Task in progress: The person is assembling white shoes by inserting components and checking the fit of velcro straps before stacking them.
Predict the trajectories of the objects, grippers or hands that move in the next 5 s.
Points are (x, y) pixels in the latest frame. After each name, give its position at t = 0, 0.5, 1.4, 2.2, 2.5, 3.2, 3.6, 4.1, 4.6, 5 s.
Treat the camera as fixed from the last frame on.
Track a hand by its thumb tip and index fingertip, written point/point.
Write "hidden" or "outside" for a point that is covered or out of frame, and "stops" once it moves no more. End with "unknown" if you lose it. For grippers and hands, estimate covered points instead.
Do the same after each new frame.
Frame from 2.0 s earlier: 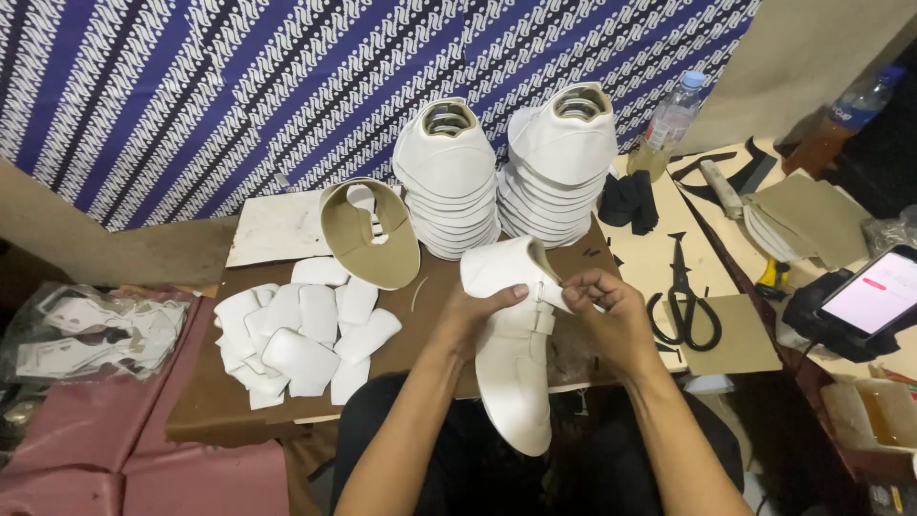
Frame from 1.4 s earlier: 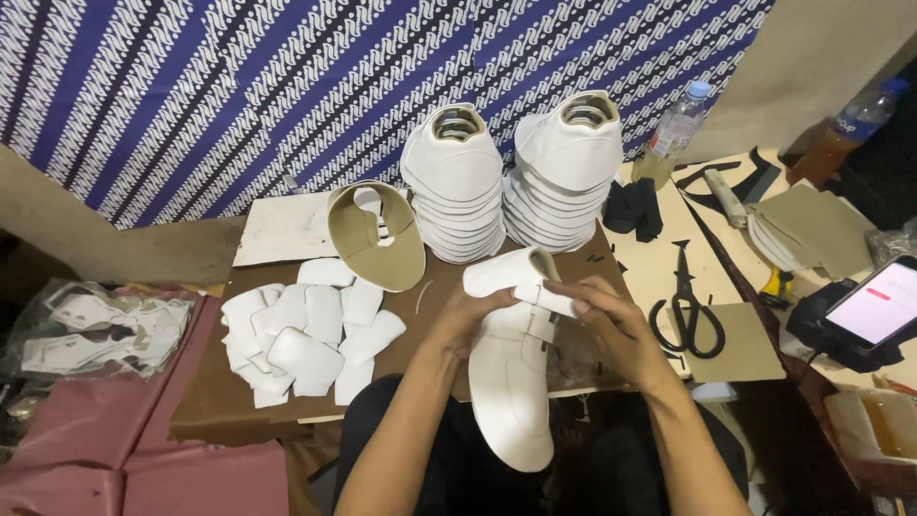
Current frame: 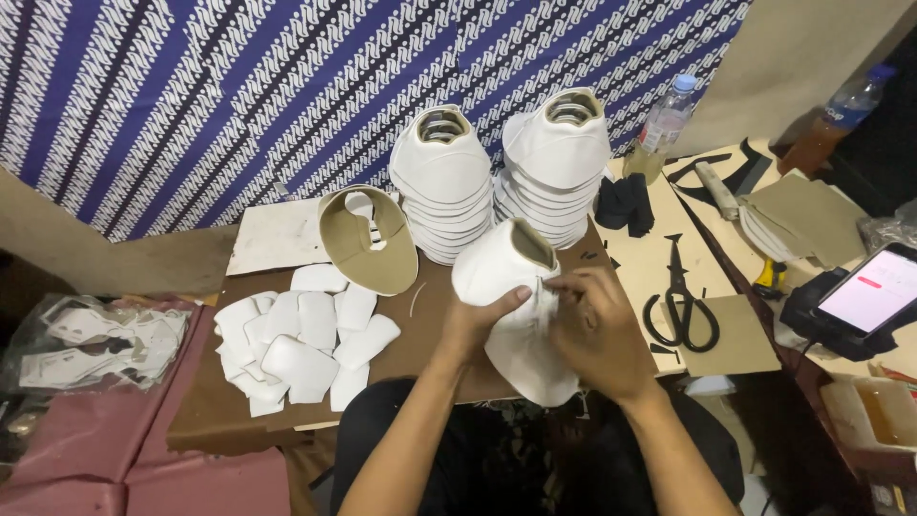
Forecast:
white shoe upper with velcro straps: (519, 308) (497, 302) (521, 358) (519, 375) (538, 360) (571, 299) (499, 341) (494, 256) stops
left hand: (554, 294)/(501, 251) (502, 298)/(490, 258) (480, 323)/(509, 275) (477, 332)/(502, 292) (482, 313)/(503, 284) (496, 293)/(526, 298) (447, 301)/(494, 299) (463, 261)/(476, 242) (464, 278)/(496, 258) (455, 274)/(498, 248)
right hand: (550, 319)/(545, 287) (542, 320)/(540, 309) (553, 336)/(556, 316) (556, 344)/(573, 302) (573, 310)/(562, 287) (663, 277)/(630, 250) (647, 291)/(567, 278) (518, 342)/(619, 256) (499, 363)/(572, 289) (518, 349)/(574, 286)

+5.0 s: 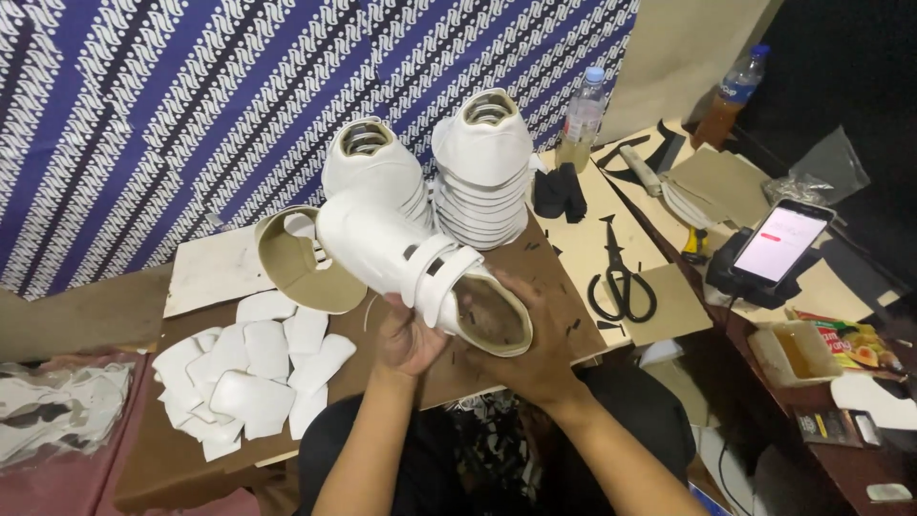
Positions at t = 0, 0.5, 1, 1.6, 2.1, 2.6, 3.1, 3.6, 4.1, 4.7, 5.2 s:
white shoe upper with velcro straps: (421, 268) (474, 281) (477, 291) (492, 257) (517, 241) (490, 262) (473, 272) (482, 312) (470, 307) (459, 312) (453, 340)
left hand: (391, 285)/(431, 254) (450, 316)/(455, 266) (447, 332)/(455, 274) (438, 270)/(405, 251) (468, 283)/(427, 288) (460, 303)/(435, 277) (453, 314)/(435, 299) (460, 299)/(449, 296) (444, 272)/(350, 246) (427, 286)/(421, 261) (466, 314)/(452, 284)
right hand: (456, 348)/(499, 280) (503, 303)/(493, 242) (513, 315)/(488, 276) (516, 277)/(514, 246) (496, 295)/(507, 250) (459, 319)/(451, 290) (507, 312)/(515, 260) (457, 323)/(488, 319) (479, 267)/(480, 267) (497, 272)/(507, 277) (472, 295)/(488, 309)

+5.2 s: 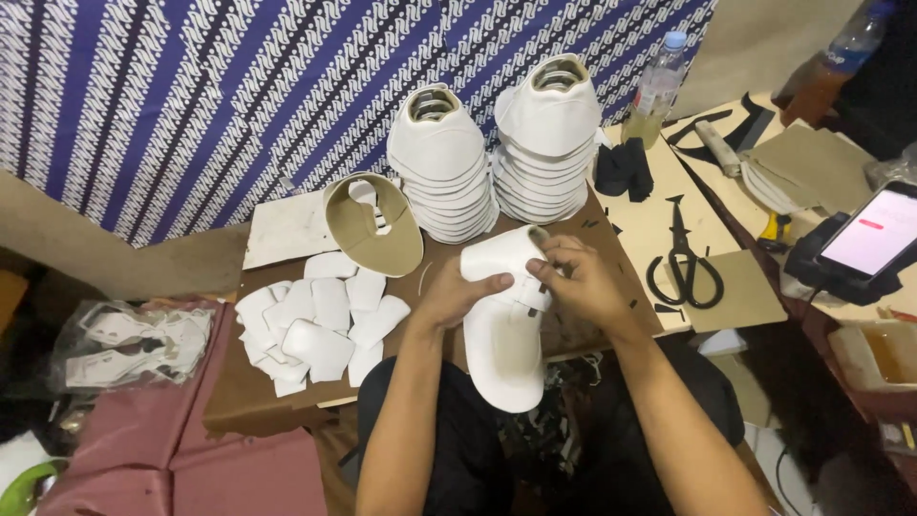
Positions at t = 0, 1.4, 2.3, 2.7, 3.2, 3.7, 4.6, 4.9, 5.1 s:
white shoe upper with velcro straps: (506, 308) (532, 288) (512, 291) (538, 292) (532, 299) (535, 310) (507, 314) (516, 294) (525, 273)
left hand: (521, 283)/(508, 253) (477, 245)/(509, 226) (447, 241)/(487, 222) (490, 248)/(516, 235) (482, 243)/(509, 230) (476, 264)/(492, 250) (491, 270)/(504, 247) (502, 253)/(513, 259) (469, 238)/(515, 230)
right hand: (527, 266)/(542, 281) (565, 243)/(533, 251) (561, 245)/(529, 246) (587, 245)/(558, 231) (578, 242)/(547, 235) (572, 274)/(553, 250) (600, 230)/(633, 213) (553, 298)/(570, 262) (564, 300)/(585, 286)

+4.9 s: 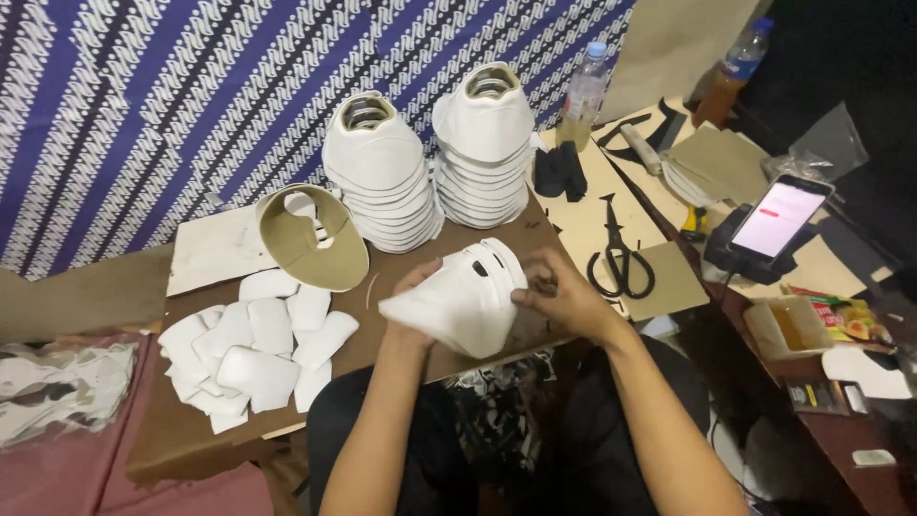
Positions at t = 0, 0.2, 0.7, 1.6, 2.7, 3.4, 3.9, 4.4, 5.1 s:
white shoe upper with velcro straps: (461, 301) (467, 280) (543, 268) (601, 252) stops
white shoe upper with velcro straps: (312, 238) (312, 238) (312, 238) (312, 238) (301, 233) (300, 236) (444, 323) (478, 281) (460, 268)
left hand: (447, 259)/(459, 265) (413, 247)/(459, 236) (530, 300)/(534, 266) (582, 280)/(564, 281) (348, 238)/(347, 227) (338, 186)/(329, 199) (376, 290)/(380, 252) (456, 252)/(462, 227) (463, 254)/(463, 247)
right hand: (501, 300)/(514, 264) (511, 302)/(530, 287) (600, 216)/(602, 202) (595, 267)/(648, 204) (520, 324)/(513, 287) (487, 342)/(477, 338) (517, 238)/(460, 251) (519, 239)/(521, 220) (484, 269)/(478, 260)

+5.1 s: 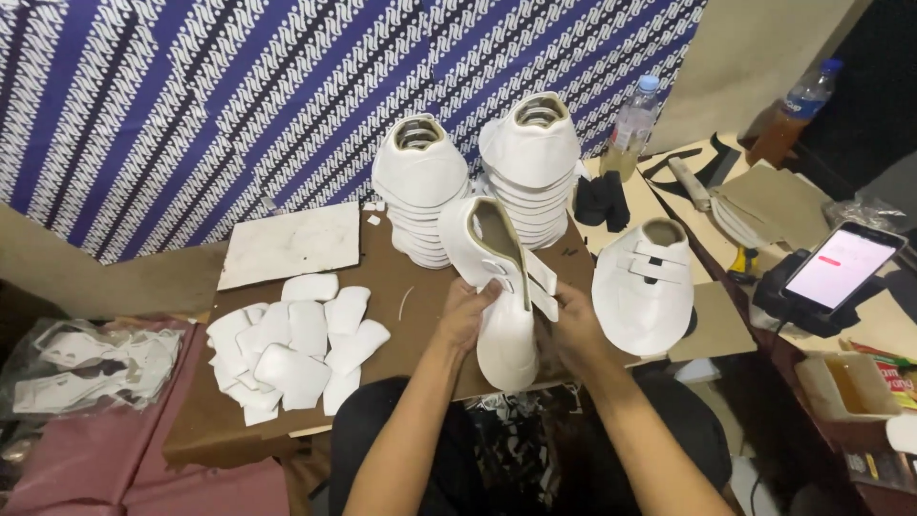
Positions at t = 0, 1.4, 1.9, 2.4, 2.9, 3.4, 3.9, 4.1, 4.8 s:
white shoe upper with velcro straps: (500, 291) (494, 291) (479, 343) (512, 307) (513, 263) (507, 296) (501, 281) (499, 281) (488, 279)
left hand: (504, 277)/(504, 270) (520, 303)/(485, 242) (476, 337)/(491, 339) (496, 283)/(460, 251) (505, 283)/(501, 283) (519, 287)/(505, 309) (515, 289)/(497, 302) (514, 294)/(494, 295) (520, 300)/(487, 279)
right hand: (524, 294)/(519, 284) (516, 304)/(517, 291) (522, 356)/(518, 314) (535, 296)/(540, 274) (532, 293)/(535, 278) (523, 291)/(521, 289) (544, 277)/(545, 276) (628, 254)/(620, 255) (521, 298)/(519, 294)

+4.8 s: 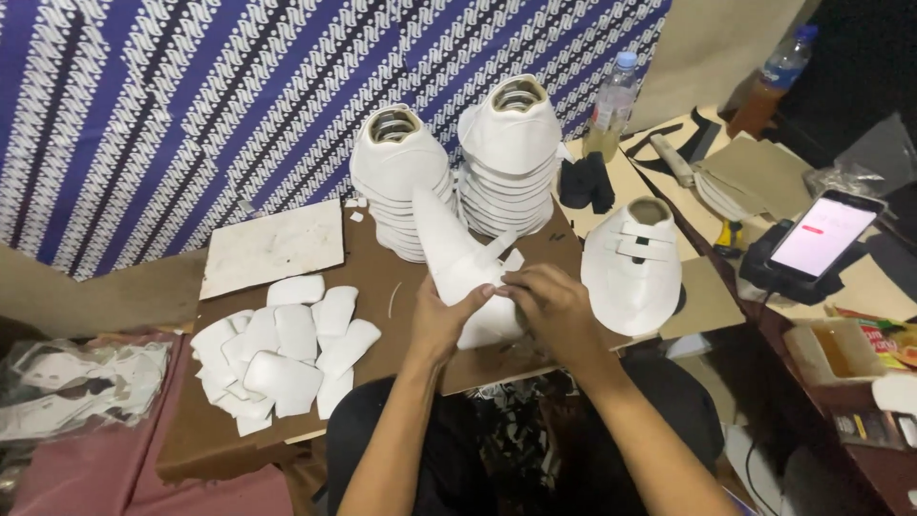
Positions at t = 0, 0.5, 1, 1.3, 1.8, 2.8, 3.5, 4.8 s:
white shoe upper with velcro straps: (466, 272) (460, 280) (462, 278) (464, 264) (457, 314) (481, 353) (477, 341) (483, 318)
left hand: (503, 290)/(469, 270) (499, 288)/(465, 276) (498, 288)/(466, 265) (503, 304)/(474, 261) (448, 314)/(490, 274) (494, 307)/(486, 280) (497, 298)/(469, 266) (504, 308)/(480, 276)
right hand: (503, 288)/(502, 284) (493, 285)/(495, 286) (602, 225)/(598, 226) (644, 222)/(567, 217) (537, 278)/(516, 281) (523, 293)/(521, 281) (518, 299)/(518, 294) (494, 309)/(491, 287)

